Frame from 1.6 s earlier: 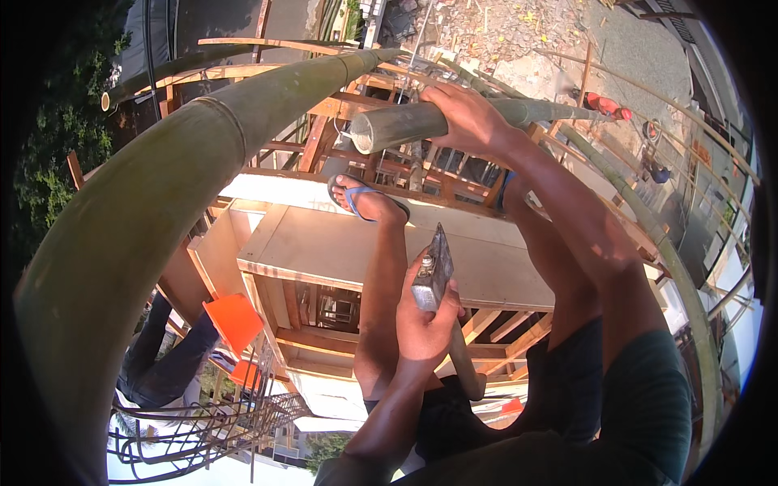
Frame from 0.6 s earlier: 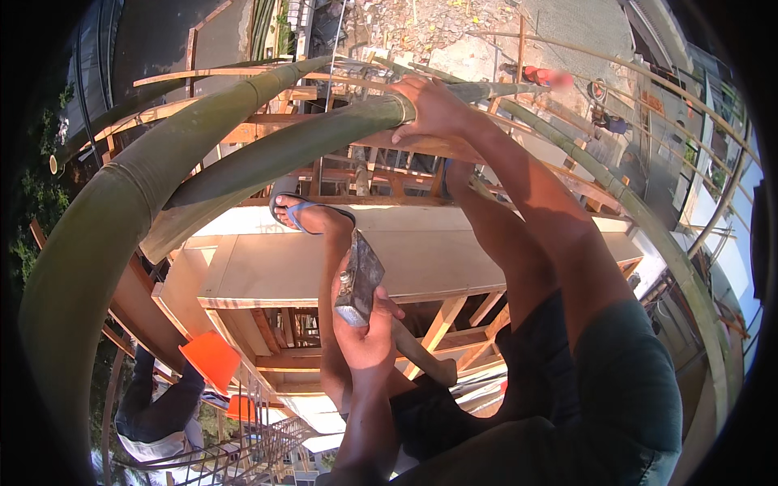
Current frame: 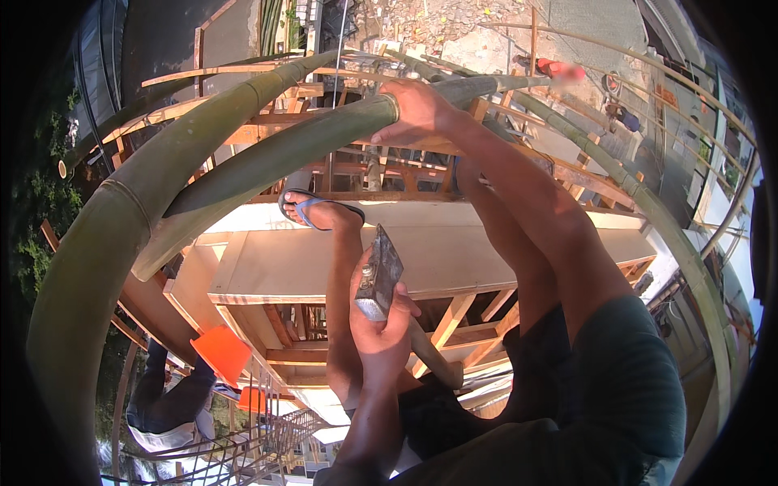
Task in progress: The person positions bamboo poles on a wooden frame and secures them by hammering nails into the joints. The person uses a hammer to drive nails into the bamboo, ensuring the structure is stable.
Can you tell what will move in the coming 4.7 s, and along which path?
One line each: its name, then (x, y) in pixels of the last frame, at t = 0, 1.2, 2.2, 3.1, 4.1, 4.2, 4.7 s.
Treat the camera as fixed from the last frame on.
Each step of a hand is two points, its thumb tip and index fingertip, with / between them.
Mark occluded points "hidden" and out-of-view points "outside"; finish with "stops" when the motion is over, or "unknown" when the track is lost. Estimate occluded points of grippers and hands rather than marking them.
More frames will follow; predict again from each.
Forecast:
hatchet-style hammer with wooden handle: (387, 294) (396, 286) (404, 277) (397, 283) (380, 306) stops
green bamboo pole: (359, 119) (353, 117) (349, 128) (335, 151) (337, 165) (340, 168) (336, 176)
left hand: (400, 287)/(376, 255) (407, 276)/(395, 256) (418, 269)/(400, 249) (411, 275)/(388, 245) (404, 312)/(366, 264) (400, 310)/(364, 265) (421, 287)/(385, 243)
right hand: (375, 143)/(381, 97) (368, 143)/(373, 98) (368, 152)/(369, 104) (338, 192)/(346, 130) (373, 177)/(371, 120) (377, 179)/(374, 120) (382, 174)/(378, 118)

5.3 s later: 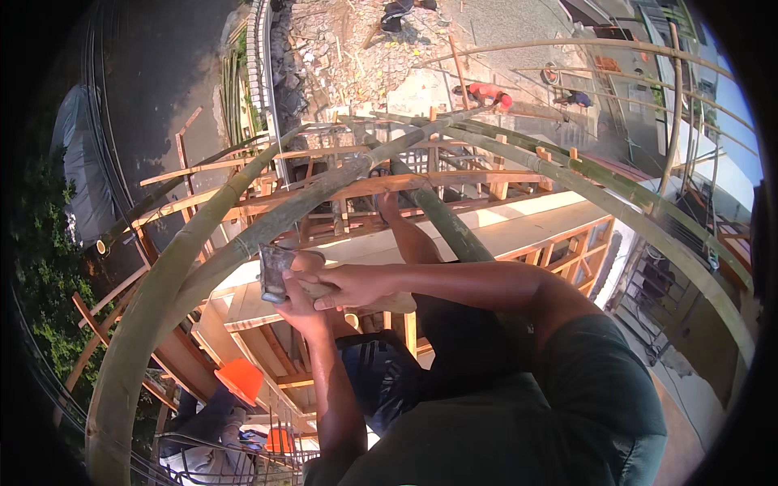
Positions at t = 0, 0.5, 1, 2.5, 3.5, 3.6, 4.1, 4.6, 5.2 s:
hatchet-style hammer with wooden handle: (295, 277) (366, 228) (370, 209) (353, 213) (375, 200) (359, 217) (355, 303) (349, 313) (362, 311)
green bamboo pole: (310, 198) (310, 198) (310, 198) (310, 198) (310, 198) (310, 198) (310, 198) (303, 217) (280, 241)
steel nails: hidden (315, 288) (289, 279) (309, 303) (289, 266) (327, 269) (326, 284) (324, 292) hidden
left hand: (288, 271)/(302, 268) (299, 274)/(317, 270) (285, 275)/(299, 277) (303, 298)/(315, 298) (278, 262)/(292, 260) (304, 256)/(318, 256) (322, 277)/(335, 283) (323, 285)/(334, 292) (337, 279)/(348, 284)
right hand: (320, 316)/(299, 274) (364, 248)/(373, 241) (367, 227)/(372, 223) (358, 232)/(363, 223) (372, 218)/(379, 208) (368, 242)/(374, 227) (361, 311)/(369, 303) (293, 182)/(308, 191) (295, 240)/(281, 210)

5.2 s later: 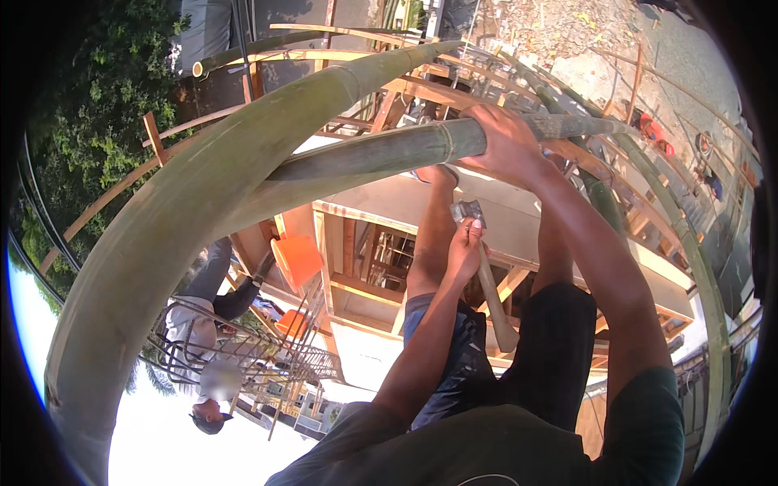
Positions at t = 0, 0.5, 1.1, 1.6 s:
hatchet-style hammer with wooden handle: (484, 267) (472, 260) (468, 221) (495, 153)
green bamboo pole: (425, 145) (542, 137) (354, 148) (354, 148)
left hand: (477, 220)/(483, 230) (462, 216)/(467, 228) (462, 232)/(472, 242) (80, 391)/(77, 379)
right hand: (464, 157)/(466, 114) (471, 166)/(491, 119) (482, 231)/(488, 241) (488, 203)/(506, 166)

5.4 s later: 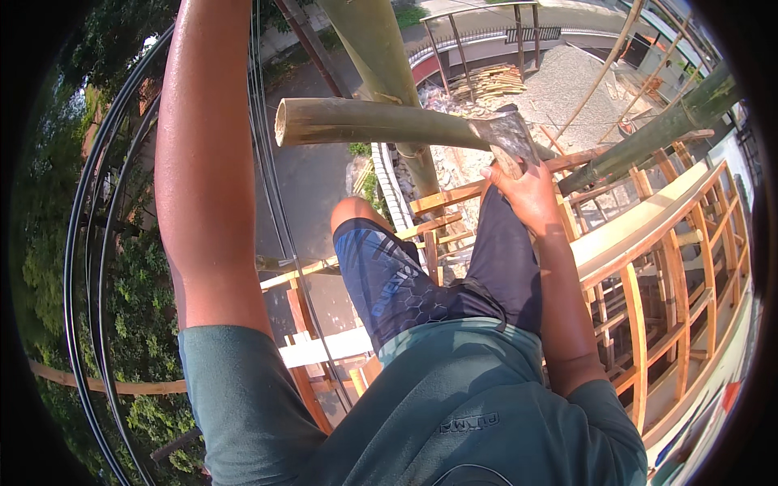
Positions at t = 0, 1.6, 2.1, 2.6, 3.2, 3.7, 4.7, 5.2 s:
hatchet-style hammer with wooden handle: (511, 148) (510, 194) (503, 176) (504, 184) (479, 206) (512, 201) (562, 293) (558, 295)
steel nails: hidden (428, 127) (413, 166) hidden hidden hidden hidden hidden
right hand: (489, 167)/(498, 154) (494, 219)/(488, 211) (482, 201)/(477, 194) (486, 207)/(478, 201) (453, 229)/(460, 213) (489, 215)/(494, 206) (553, 304)/(563, 303) (552, 302)/(564, 300)

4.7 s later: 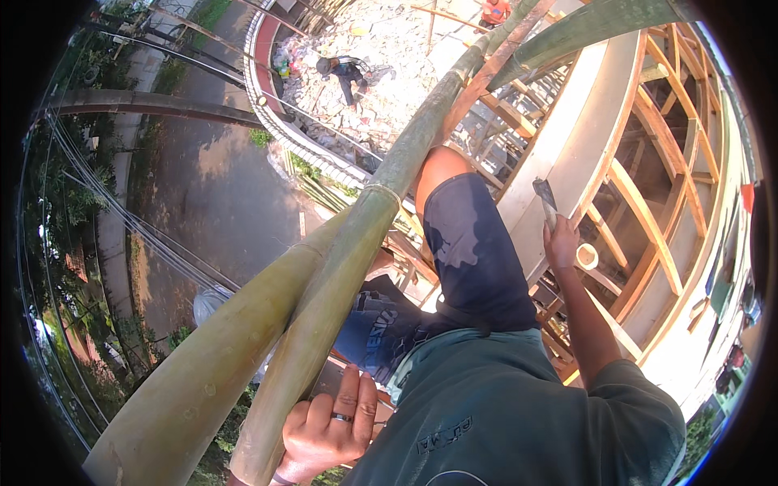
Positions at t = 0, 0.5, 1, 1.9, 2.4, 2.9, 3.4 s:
hatchet-style hammer with wooden handle: (550, 209) (547, 216) (549, 207) (554, 190) (476, 276) (445, 321) (413, 194)
steel nails: hidden hidden hidden (392, 384) (294, 355) (241, 332) (210, 315)
left hand: (349, 398)/(356, 378) (335, 393)/(340, 379) (336, 397)/(344, 385) (343, 374)/(352, 357) (327, 369)/(338, 349) (330, 364)/(342, 340) (205, 331)/(208, 322)
right hand: (546, 227)/(555, 219) (545, 227)/(555, 217) (545, 224)/(554, 213) (553, 213)/(561, 202) (439, 298)/(435, 286) (422, 324)/(419, 307) (389, 221)/(385, 211)

